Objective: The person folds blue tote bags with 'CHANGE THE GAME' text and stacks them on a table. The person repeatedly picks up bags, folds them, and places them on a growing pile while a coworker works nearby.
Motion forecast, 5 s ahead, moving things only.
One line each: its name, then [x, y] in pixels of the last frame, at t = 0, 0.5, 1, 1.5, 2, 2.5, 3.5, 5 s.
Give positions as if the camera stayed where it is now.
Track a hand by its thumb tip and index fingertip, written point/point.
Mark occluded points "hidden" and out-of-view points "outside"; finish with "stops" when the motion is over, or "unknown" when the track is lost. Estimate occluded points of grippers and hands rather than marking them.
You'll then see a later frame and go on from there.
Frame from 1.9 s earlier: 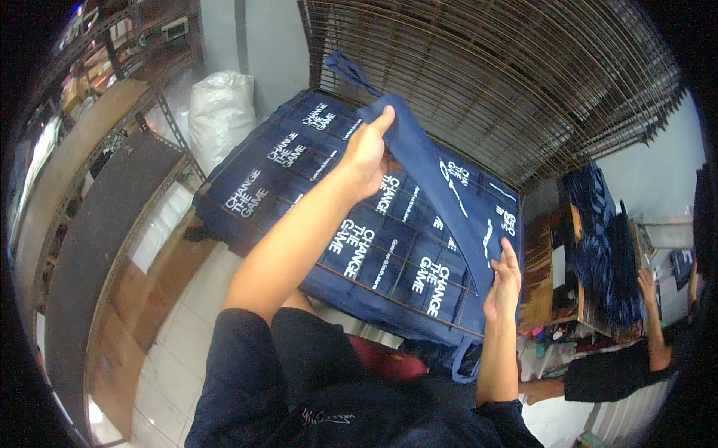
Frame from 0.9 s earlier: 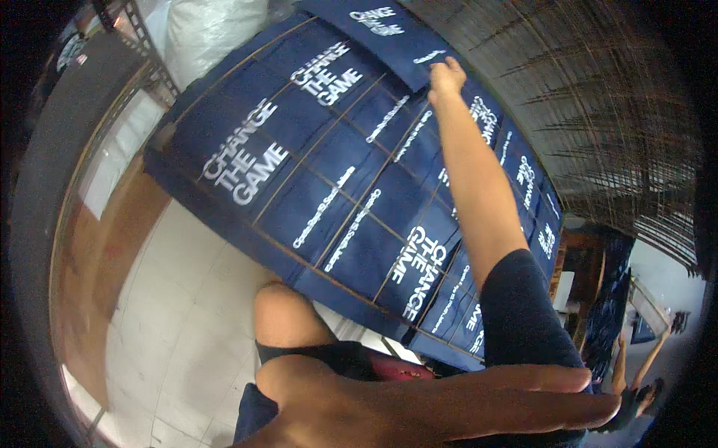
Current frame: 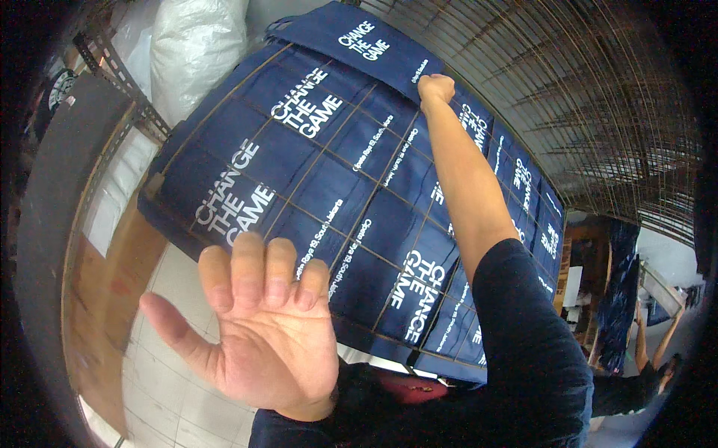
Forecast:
red padded chair: [411, 389] [411, 389] [411, 389] [411, 389] [287, 428] [190, 395] [166, 420] [166, 420]
left hand: [155, 299]/[221, 316] [131, 330]/[180, 324] [140, 399]/[191, 402] [288, 410]/[289, 410] [253, 404]/[252, 406] [157, 338]/[151, 340] unknown
right hand: [426, 80]/[427, 80] [437, 87]/[452, 82] [539, 294]/[549, 279] [559, 288]/[564, 276] [565, 251]/[565, 239] [540, 223]/[537, 206] [499, 432]/[499, 428] [629, 353]/[624, 351]

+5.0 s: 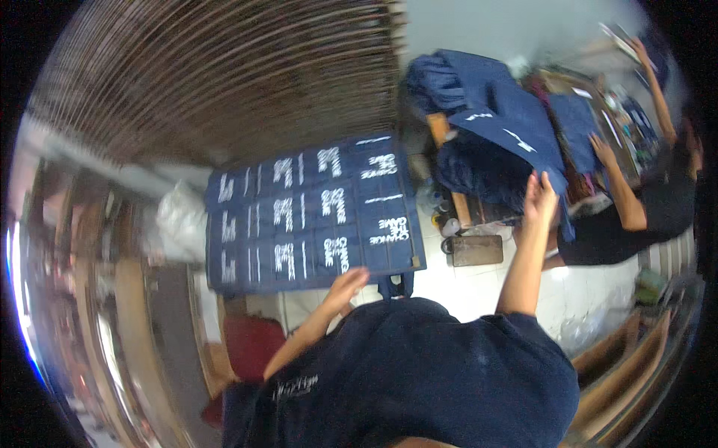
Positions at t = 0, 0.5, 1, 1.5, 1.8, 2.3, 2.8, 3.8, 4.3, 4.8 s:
blue printed tote bag: [507, 137] [381, 241] [319, 264] [254, 187] [276, 168] stops
left hand: [364, 276]/[364, 272] [308, 240]/[336, 240] [291, 275]/[293, 275] [238, 212]/[236, 209] [255, 265]/[250, 269] [271, 345]/[273, 352] [270, 336]/[271, 340] [314, 295]/[307, 292] [320, 302]/[312, 296] [306, 308]/[304, 303]
right hand: [542, 173]/[545, 173] [447, 235]/[456, 215] [394, 259]/[395, 256] [332, 194]/[340, 189] [322, 185]/[328, 179] [328, 181]/[332, 177] [324, 187]/[343, 183] [449, 261]/[454, 256] [464, 255]/[470, 246] [552, 192]/[548, 191]

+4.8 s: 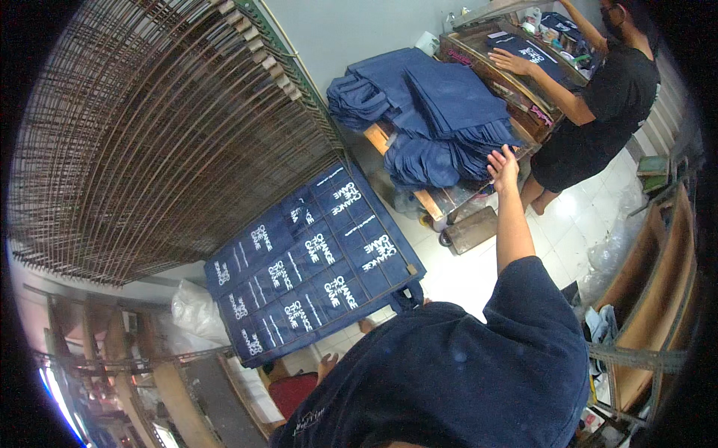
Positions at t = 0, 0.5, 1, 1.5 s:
blue printed tote bag: [527, 56] [527, 56] [407, 168] [316, 278]
left hand: [335, 355]/[333, 352] [337, 363]/[334, 359] [318, 280]/[299, 261] [269, 264]/[284, 253]
right hand: [506, 145]/[503, 146] [525, 125]/[506, 138] [438, 144]/[440, 130] [328, 150]/[283, 131]

